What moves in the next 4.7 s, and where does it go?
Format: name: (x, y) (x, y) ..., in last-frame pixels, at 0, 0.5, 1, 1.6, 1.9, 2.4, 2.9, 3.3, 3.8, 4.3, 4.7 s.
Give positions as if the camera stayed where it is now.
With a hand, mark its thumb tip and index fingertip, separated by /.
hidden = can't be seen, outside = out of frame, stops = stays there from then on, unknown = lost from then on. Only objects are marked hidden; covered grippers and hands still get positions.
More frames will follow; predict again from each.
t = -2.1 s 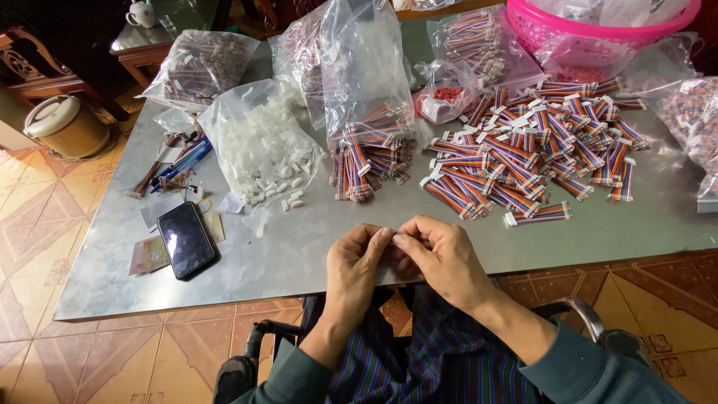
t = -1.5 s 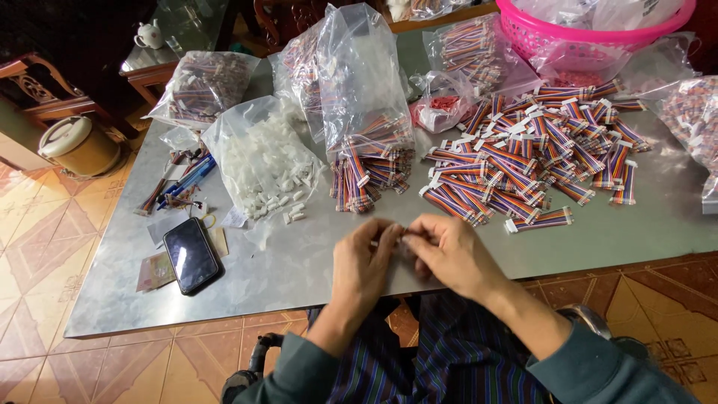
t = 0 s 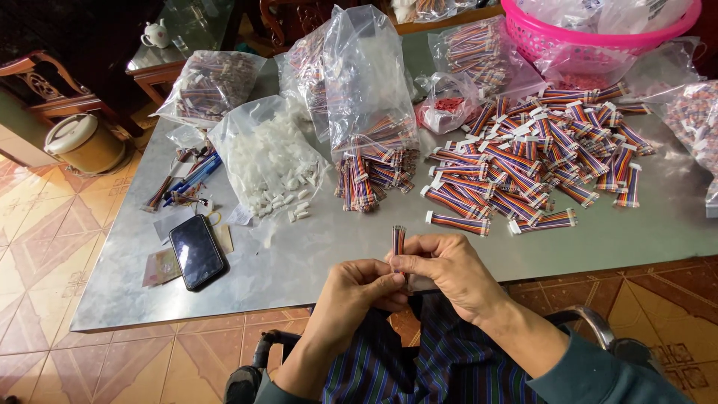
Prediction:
multicolored ribbon cable: (399, 254) (398, 282) (390, 262) (407, 240) (409, 238) (406, 244) (410, 246) stops
small white plastic connector: (303, 214) (303, 214) (303, 214) (290, 220) (322, 226) (388, 239) (391, 242) (395, 249) stops
left hand: (403, 277)/(406, 282) (393, 259)/(391, 253) (387, 247)/(383, 253) (307, 221)/(300, 216) (342, 232)/(340, 223) (382, 234)/(390, 229) (388, 237)/(394, 233) (391, 248)/(392, 239) stops
right hand: (390, 261)/(390, 265) (387, 268)/(392, 277) (388, 259)/(387, 267) (401, 240)/(402, 249) (406, 239)/(407, 247) (402, 244)/(402, 250) (406, 244)/(409, 257) (406, 255)/(414, 269) (410, 254)/(414, 265) (404, 256)/(409, 266) (407, 254)/(408, 260)

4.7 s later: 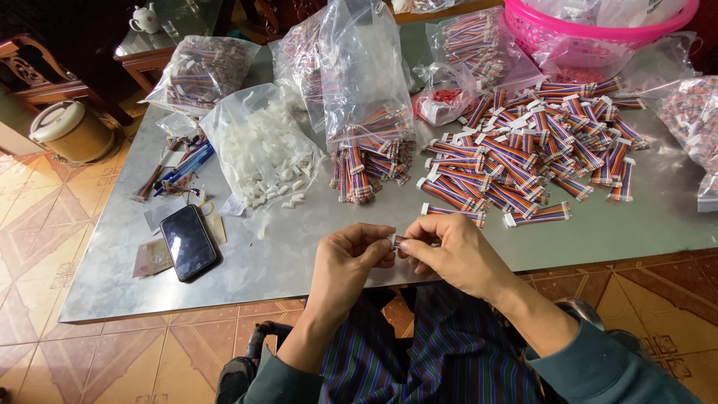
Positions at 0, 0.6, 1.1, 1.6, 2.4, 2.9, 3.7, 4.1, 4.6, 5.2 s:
multicolored ribbon cable: (406, 244) (401, 244) (399, 242) (437, 209) (451, 208) stops
multicolored ribbon cable: hidden hidden hidden hidden (342, 175) (346, 162) (386, 239) (402, 258) (404, 268) (393, 239)
small white plastic connector: (394, 241) (393, 241) (390, 238) (416, 203) (426, 200) stops
left hand: (390, 243)/(392, 233) (386, 235)/(393, 246) (382, 230)/(387, 249) (390, 196)/(368, 190) (337, 174)/(340, 178) (319, 187)/(314, 193) (389, 258)/(395, 271) (399, 283)/(402, 292) (396, 243)/(392, 242) (365, 233)/(352, 223)
right hand: (401, 246)/(403, 252) (395, 244)/(394, 253) (390, 246)/(393, 255) (422, 213)/(423, 217) (434, 217)/(437, 203) (382, 203)/(368, 181) (381, 250)/(380, 252) (390, 251)/(390, 256) (390, 253)/(391, 266) (382, 243)/(381, 251)

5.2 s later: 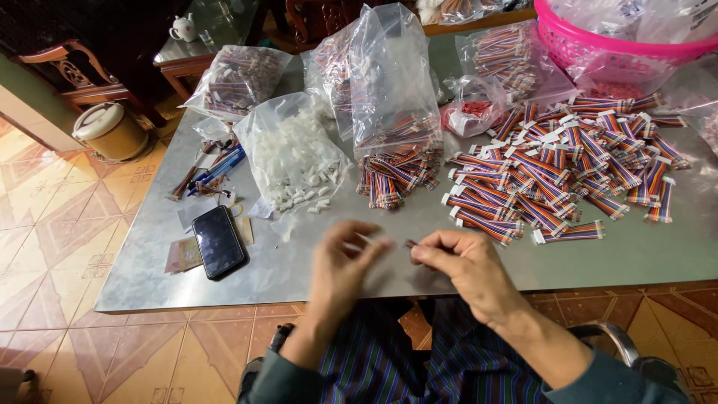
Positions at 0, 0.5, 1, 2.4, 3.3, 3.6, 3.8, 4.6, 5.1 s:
small white plastic connector: (313, 210) (357, 225) (409, 243) (412, 244) (417, 249) stops
left hand: (392, 242)/(378, 231) (328, 220)/(320, 220) (405, 243)/(406, 239) (406, 238)/(414, 233) (414, 252)/(416, 238) (408, 251)/(413, 238) stops
right hand: (408, 253)/(407, 260) (423, 250)/(425, 258) (425, 242)/(427, 250) (426, 247)/(429, 262) (427, 259)/(430, 267) (429, 245)/(425, 259) (431, 246)/(429, 255) (422, 256)/(424, 264) (425, 251)/(421, 258)

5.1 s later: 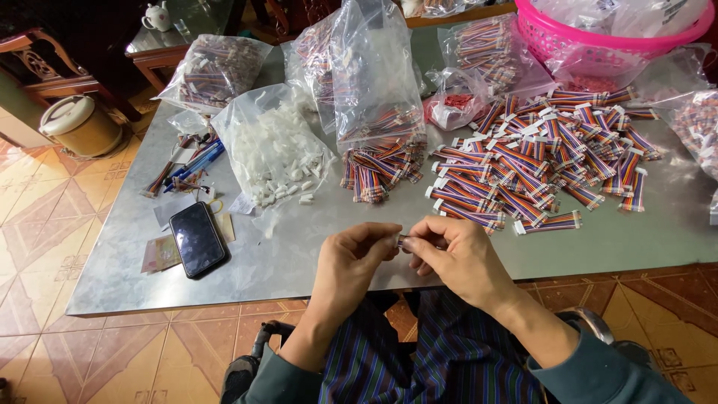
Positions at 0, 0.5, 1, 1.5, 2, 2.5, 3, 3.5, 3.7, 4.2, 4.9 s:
multicolored ribbon cable: hidden hidden hidden hidden (382, 166) (396, 184) (365, 218) (383, 236) (395, 244) (405, 274) (411, 273)
left hand: (394, 240)/(398, 228) (393, 232)/(401, 239) (388, 228)/(396, 240) (395, 233)/(402, 244) (394, 224)/(377, 180) (381, 206)/(374, 178) (374, 239)/(374, 235) (388, 254)/(370, 229) (399, 268)/(381, 234) (399, 246)/(399, 249) (401, 246)/(392, 246)
right hand: (408, 244)/(404, 251) (400, 240)/(396, 249) (400, 244)/(398, 250) (402, 244)/(401, 256) (400, 179)/(399, 162) (414, 198)/(409, 193) (407, 224)/(397, 207) (378, 251)/(379, 254) (388, 248)/(389, 251) (391, 256)/(390, 264) (391, 256)/(388, 264)

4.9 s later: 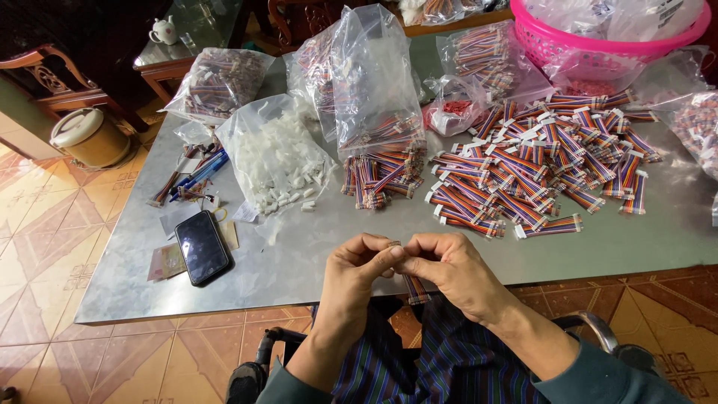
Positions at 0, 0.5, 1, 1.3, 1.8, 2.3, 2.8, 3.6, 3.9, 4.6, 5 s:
multicolored ribbon cable: (412, 277) (420, 282) (394, 252) (416, 242) (408, 242) (409, 245) (408, 248) (409, 254) (410, 254) (412, 250) (416, 247)
left hand: (402, 251)/(393, 251) (406, 251)/(405, 254) (386, 241)/(381, 256) (310, 216)/(303, 203) (354, 235)/(354, 223) (386, 238)/(390, 233) (387, 239)/(392, 235) (389, 244)/(394, 240) (393, 250)/(395, 241) (395, 249)/(397, 236) (399, 248)/(402, 236)
right hand: (391, 261)/(389, 269) (402, 265)/(411, 278) (387, 253)/(386, 261) (411, 244)/(411, 251) (406, 244)/(408, 252) (405, 247)/(405, 253) (406, 248)/(407, 256) (405, 256)/(410, 271) (405, 259)/(409, 271) (412, 252)/(414, 267) (413, 249)/(414, 263)

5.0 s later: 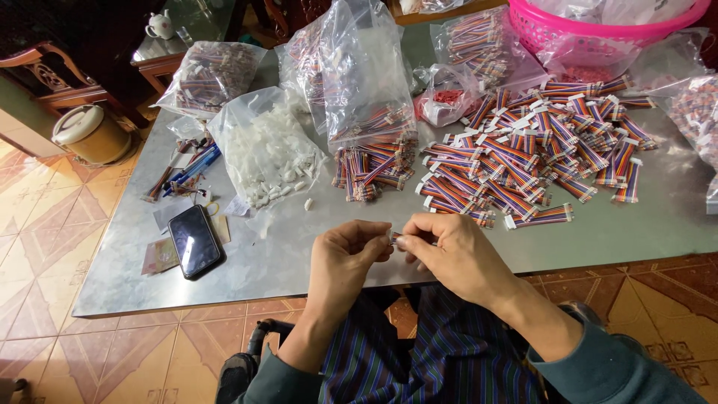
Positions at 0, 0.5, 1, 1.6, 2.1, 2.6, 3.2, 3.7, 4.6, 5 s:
multicolored ribbon cable: hidden hidden hidden (378, 170) (378, 170) (378, 170) (378, 173) (383, 177) (402, 232) (397, 246)
left hand: (388, 240)/(390, 228) (385, 238)/(389, 226) (388, 241)/(391, 231) (382, 228)/(391, 238) (381, 224)/(390, 235) (378, 226)/(383, 241) (404, 238)/(371, 194) (373, 219)/(387, 204) (404, 265)/(413, 276) (406, 272)/(410, 288)
right hand: (400, 241)/(401, 255) (398, 248)/(406, 256) (396, 247)/(398, 257) (395, 237)/(390, 245) (391, 240)/(389, 245) (387, 240)/(394, 254) (392, 173)/(389, 164) (383, 186)/(379, 184) (394, 246)/(398, 249) (391, 252)/(393, 258)

